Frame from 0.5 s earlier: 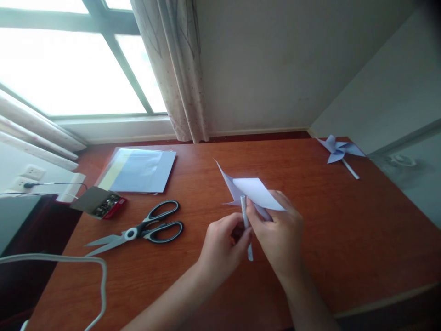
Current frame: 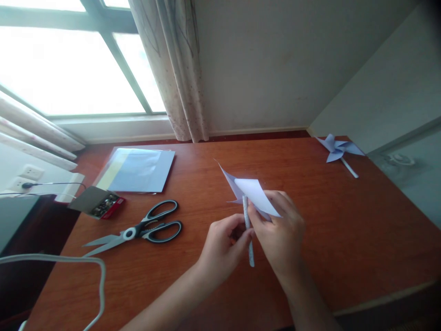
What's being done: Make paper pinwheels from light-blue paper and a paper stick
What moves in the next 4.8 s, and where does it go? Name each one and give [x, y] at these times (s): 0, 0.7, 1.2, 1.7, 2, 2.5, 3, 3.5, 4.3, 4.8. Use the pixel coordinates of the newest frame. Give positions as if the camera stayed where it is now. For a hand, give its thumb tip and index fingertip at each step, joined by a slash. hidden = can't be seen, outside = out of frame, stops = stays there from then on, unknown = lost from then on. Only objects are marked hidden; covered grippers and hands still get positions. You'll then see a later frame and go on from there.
light-blue paper pinwheel head: [249, 193] [311, 144] [305, 144] [306, 145] [306, 145] [306, 145] [307, 146] [312, 145] [300, 148] [295, 149]
rolled paper stick: [248, 231] [246, 233] [242, 230] [241, 229] [241, 229] [242, 229] [243, 227] [283, 159] [281, 159] [276, 161]
left hand: [253, 232]/[254, 233] [253, 235]/[250, 240] [249, 231]/[247, 237] [248, 232]/[247, 236] [248, 231]/[247, 235] [247, 232]/[246, 236] [249, 228]/[247, 235] [298, 158]/[296, 164] [302, 152]/[297, 157] [296, 157]/[291, 156]
right hand: [254, 200]/[252, 203] [311, 151]/[310, 154] [307, 150]/[306, 153] [306, 153]/[308, 154] [307, 152]/[306, 154] [306, 153]/[307, 155] [306, 152]/[306, 155] [310, 150]/[311, 152] [305, 155]/[303, 155] [301, 162]/[295, 153]

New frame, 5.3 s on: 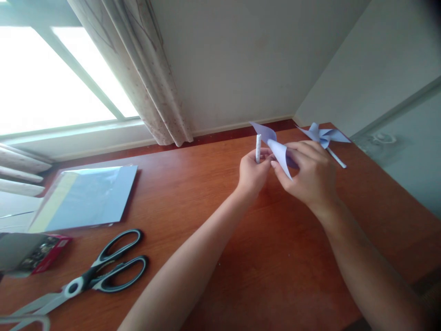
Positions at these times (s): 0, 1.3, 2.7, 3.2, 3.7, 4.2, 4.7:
light-blue paper pinwheel head: [276, 148] [290, 127] [287, 138] stops
rolled paper stick: [258, 157] [253, 161] [241, 168] stops
left hand: [275, 158]/[275, 156] [272, 160]/[270, 164] [258, 169]/[259, 172] [260, 170]/[260, 173] stops
right hand: [275, 163]/[276, 154] [296, 133]/[293, 137] [300, 147]/[290, 138] [299, 149]/[289, 141] [297, 151]/[286, 142] [301, 149]/[289, 139] [305, 153]/[292, 140]

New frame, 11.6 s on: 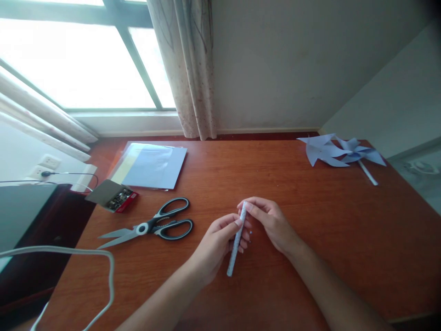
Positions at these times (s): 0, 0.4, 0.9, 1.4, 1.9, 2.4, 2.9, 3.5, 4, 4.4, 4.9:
light-blue paper pinwheel head: [322, 150] [322, 150] [322, 150] [304, 149] [252, 188] [257, 192] [290, 179] [343, 138] [329, 152] stops
rolled paper stick: [237, 239] [237, 239] [237, 240] [233, 237] [228, 233] stops
left hand: [244, 219]/[251, 228] [245, 217]/[251, 228] [247, 220]/[250, 227] [244, 218]/[244, 219] [238, 213]/[240, 210] [241, 215]/[241, 213] [241, 216]/[241, 213] [241, 216]/[240, 214] [242, 216]/[241, 215] [241, 217]/[242, 217] [241, 215]/[241, 212]
right hand: [245, 203]/[239, 211] [245, 202]/[239, 208] [319, 169]/[320, 159] [316, 165]/[314, 162] [273, 185]/[272, 186] [278, 183]/[277, 182] [306, 173]/[303, 174] [360, 150]/[351, 143] [340, 168]/[330, 166] [301, 184]/[293, 174] [244, 204]/[239, 199]

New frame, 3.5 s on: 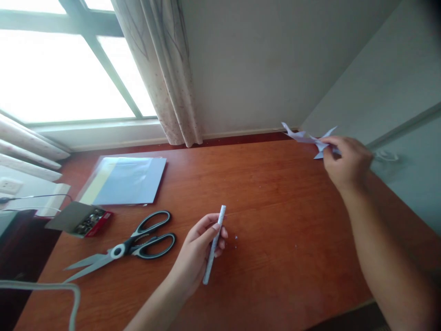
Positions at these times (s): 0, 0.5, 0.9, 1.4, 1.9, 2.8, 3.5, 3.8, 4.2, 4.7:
light-blue paper pinwheel head: [310, 139] [303, 151] stops
rolled paper stick: [214, 245] [214, 246] [214, 247] [212, 245] [219, 248] [225, 234] [224, 233] [224, 232] [224, 232] [224, 244]
left hand: [224, 224]/[224, 221] [224, 224]/[225, 223] [223, 225]/[226, 224] [223, 223]/[225, 220] [228, 229]/[232, 226] [234, 233]/[233, 230] [233, 233]/[231, 235] [230, 234]/[228, 241] [232, 231]/[229, 239] [230, 236]/[232, 234]
right hand: [327, 148]/[319, 142] [316, 165]/[307, 164] [281, 184]/[273, 176] [227, 211]/[222, 206] [230, 216]/[226, 207] [232, 216]/[233, 217] [231, 221]/[231, 221] [230, 225]/[230, 225] [230, 221]/[228, 222] [231, 217]/[230, 214]

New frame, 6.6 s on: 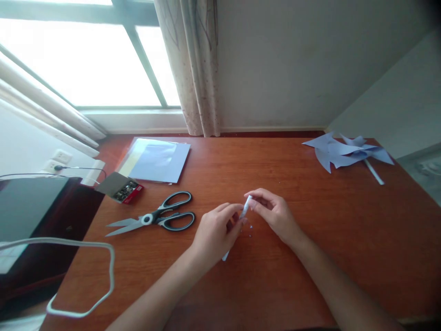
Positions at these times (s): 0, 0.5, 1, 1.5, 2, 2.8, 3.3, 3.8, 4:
rolled paper stick: [237, 227] [161, 201] [156, 200] [161, 200] [160, 200] [160, 200] [173, 197] stops
black and grey scissors: [147, 220] [147, 220] [143, 225] [140, 239] stops
light-blue square paper sheet: hidden hidden hidden hidden [161, 162] [181, 163] [234, 187] [239, 185] [246, 177]
left hand: [243, 219]/[245, 213] [165, 199]/[165, 194] [163, 198]/[164, 196] [168, 196]/[172, 193] [166, 197]/[169, 195] [166, 198]/[170, 194] [179, 194]/[182, 192] [193, 199]/[200, 191] [207, 214]/[211, 203]
right hand: [249, 201]/[245, 197] [225, 220]/[219, 216] [178, 219]/[174, 219] [172, 234]/[166, 233] [179, 171]/[180, 175] [200, 168]/[197, 174] [262, 195]/[249, 195] [266, 199]/[257, 198] [271, 193]/[265, 192]

